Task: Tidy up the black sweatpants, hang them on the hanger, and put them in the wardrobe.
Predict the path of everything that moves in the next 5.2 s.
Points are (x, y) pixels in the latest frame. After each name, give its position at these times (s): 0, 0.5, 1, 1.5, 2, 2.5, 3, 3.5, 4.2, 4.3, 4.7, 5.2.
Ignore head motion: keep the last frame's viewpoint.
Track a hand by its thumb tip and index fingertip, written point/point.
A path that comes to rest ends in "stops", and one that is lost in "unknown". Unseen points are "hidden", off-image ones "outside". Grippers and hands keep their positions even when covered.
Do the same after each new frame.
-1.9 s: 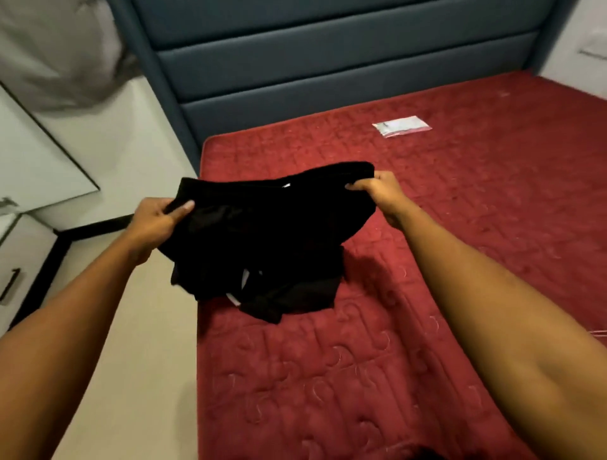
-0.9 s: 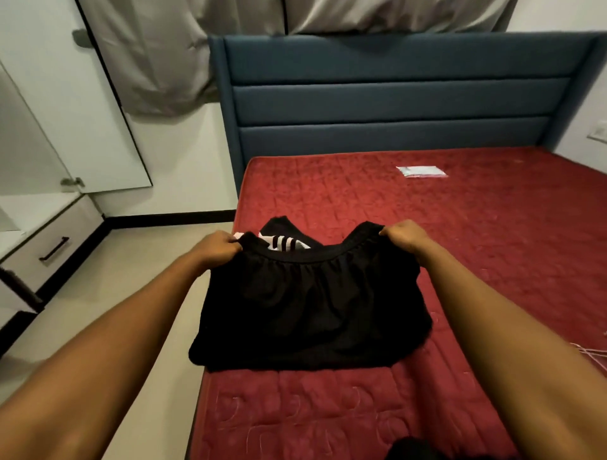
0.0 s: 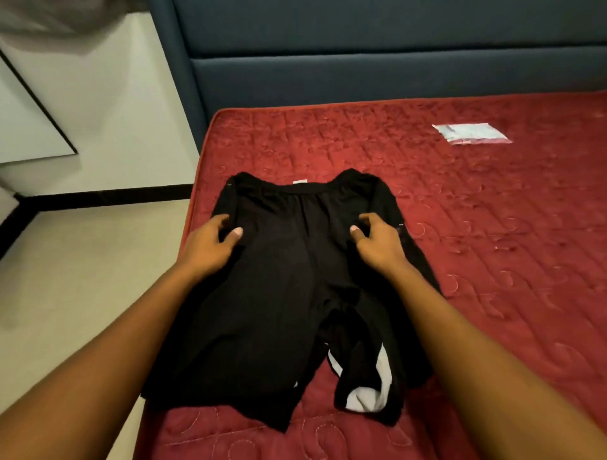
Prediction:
black sweatpants with white stripes: (294, 289) (304, 310) (304, 310) (285, 427) (303, 405) (308, 340) (347, 406) outside outside (355, 445) outside outside
left hand: (240, 231)/(228, 216) (161, 396)/(147, 346) (132, 363)/(136, 357) (179, 452)/(172, 449) outside (342, 375)/(341, 352) outside outside outside outside outside outside
right hand: (353, 231)/(362, 221) (301, 430)/(311, 407) (277, 426)/(282, 370) outside (369, 412)/(385, 429) (419, 358)/(415, 376) (565, 437)/(496, 432) outside outside outside outside outside

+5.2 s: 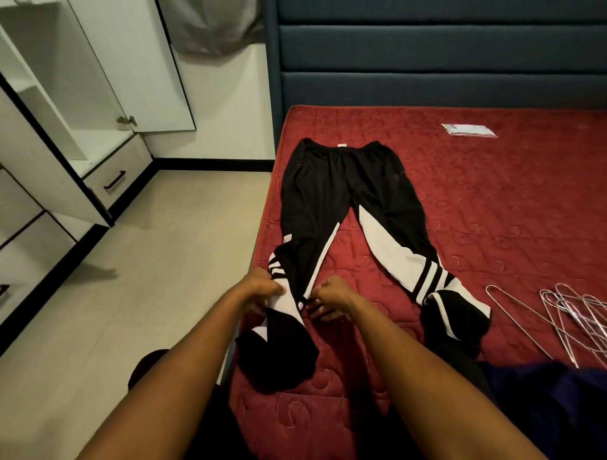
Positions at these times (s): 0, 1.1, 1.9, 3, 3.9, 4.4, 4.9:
black sweatpants with white stripes: (332, 216) (331, 211) (322, 225) (323, 231) (322, 246) (335, 227) (342, 225)
left hand: (281, 292)/(277, 292) (269, 222)/(257, 231) (274, 291)/(263, 295) (284, 312)/(260, 303) (248, 305)/(242, 307) (392, 294)/(388, 308) (402, 295)/(411, 286)
right hand: (309, 297)/(308, 304) (324, 242)/(334, 255) (296, 291)/(296, 291) (306, 313)/(309, 312) (334, 311)/(342, 323) (411, 327)/(408, 318) (427, 264)/(410, 284)

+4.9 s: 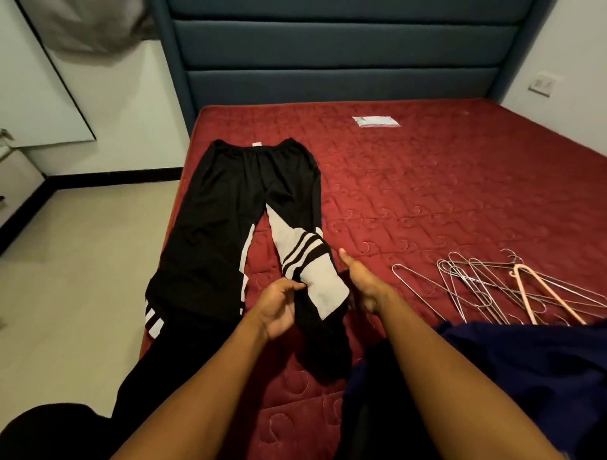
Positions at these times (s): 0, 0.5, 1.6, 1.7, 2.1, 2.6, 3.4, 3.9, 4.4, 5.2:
black sweatpants with white stripes: (242, 228) (251, 223) (238, 183) (229, 183) (220, 199) (229, 203) (220, 192) (225, 207) (222, 233) (206, 236)
left hand: (307, 290)/(319, 279) (291, 303)/(287, 307) (241, 185)/(246, 187) (221, 189)/(227, 189) (193, 201)/(186, 199) (207, 169)/(192, 164) (189, 169)/(187, 174) (192, 173)/(184, 175) (178, 216)/(185, 209) (191, 281)/(196, 283)
right hand: (332, 254)/(320, 277) (337, 279)/(334, 276) (261, 141)/(262, 138) (231, 138)/(230, 134) (217, 181)/(222, 187) (241, 155)/(238, 140) (219, 146)/(227, 132) (223, 162)/(223, 158) (266, 196)/(271, 201) (217, 278)/(222, 274)

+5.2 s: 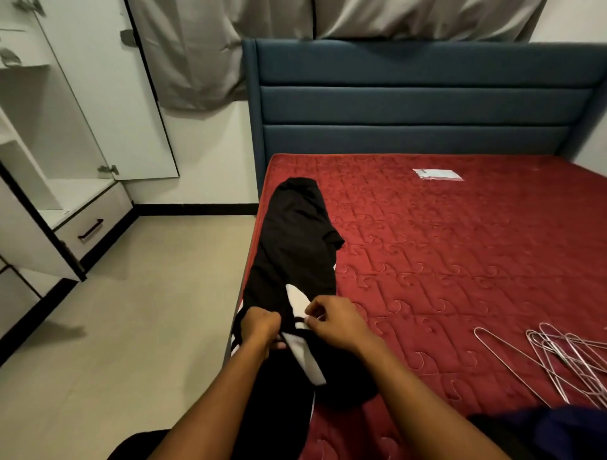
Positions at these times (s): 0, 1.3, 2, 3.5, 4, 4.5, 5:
black sweatpants with white stripes: (294, 280) (297, 267) (296, 267) (286, 299) (281, 311) (283, 309) (285, 287)
left hand: (275, 323)/(279, 325) (280, 201)/(282, 219) (289, 197)/(284, 197) (262, 308)/(241, 317) (212, 392)/(224, 396) (237, 389)/(212, 381) (397, 355)/(391, 349)
right hand: (305, 324)/(307, 319) (325, 178)/(338, 160) (325, 223)/(334, 222) (296, 312)/(306, 313) (293, 377)/(287, 376) (300, 388)/(307, 388) (422, 344)/(430, 351)

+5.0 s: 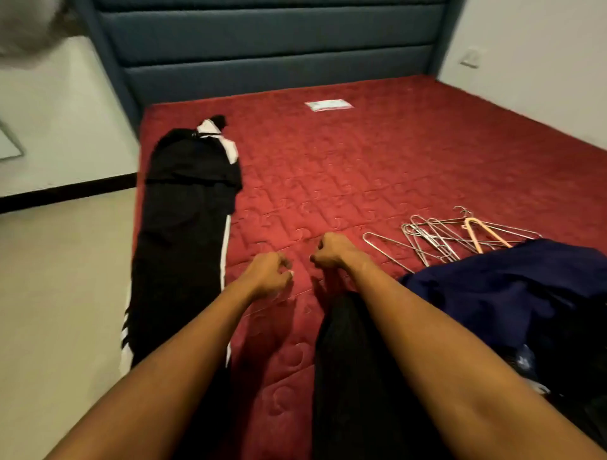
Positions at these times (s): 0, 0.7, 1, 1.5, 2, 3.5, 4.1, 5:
black sweatpants with white stripes: (185, 242) (185, 242) (185, 242) (185, 242) (185, 242) (190, 257) (185, 235) (202, 233)
white wire hanger: (396, 251) (353, 240) (270, 239) (206, 292) (169, 329) (228, 349) stops
left hand: (294, 274)/(290, 272) (315, 228)/(311, 231) (228, 236)/(232, 237) (94, 326)/(111, 316) (23, 365)/(38, 360) (140, 458)/(145, 449) (106, 362)/(119, 365) (164, 184)/(161, 191)
right hand: (316, 259)/(324, 263) (331, 216)/(330, 215) (268, 212)/(267, 212) (174, 290)/(172, 287) (140, 389)/(123, 381) (175, 440)/(178, 420) (190, 339)/(185, 330) (188, 178)/(196, 183)

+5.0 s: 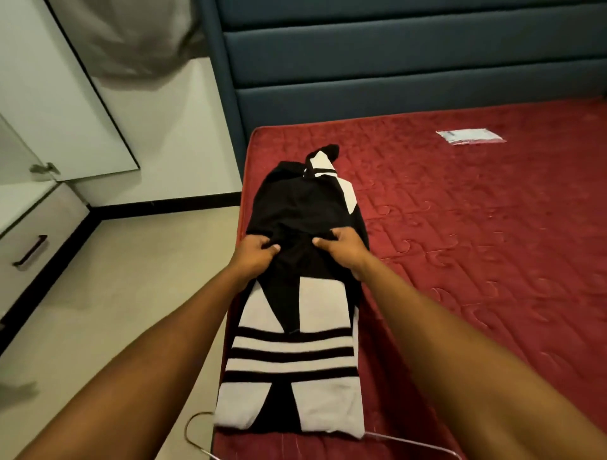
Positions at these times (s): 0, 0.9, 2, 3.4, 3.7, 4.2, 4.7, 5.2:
black sweatpants with white stripes: (299, 289) (303, 282) (300, 281) (302, 272) (304, 264) (322, 268) (311, 256) (302, 262)
left hand: (278, 247)/(273, 257) (287, 235)/(283, 233) (281, 204)/(285, 202) (277, 220)/(272, 222) (305, 200)/(296, 205) (313, 226)/(310, 213) (285, 195)/(294, 197) (308, 305)/(310, 298)
right hand: (309, 242)/(315, 246) (324, 250)/(336, 244) (290, 240)/(292, 230) (320, 212)/(330, 223) (334, 201)/(343, 217) (320, 167)/(330, 169) (348, 161)/(354, 168) (309, 311)/(319, 286)

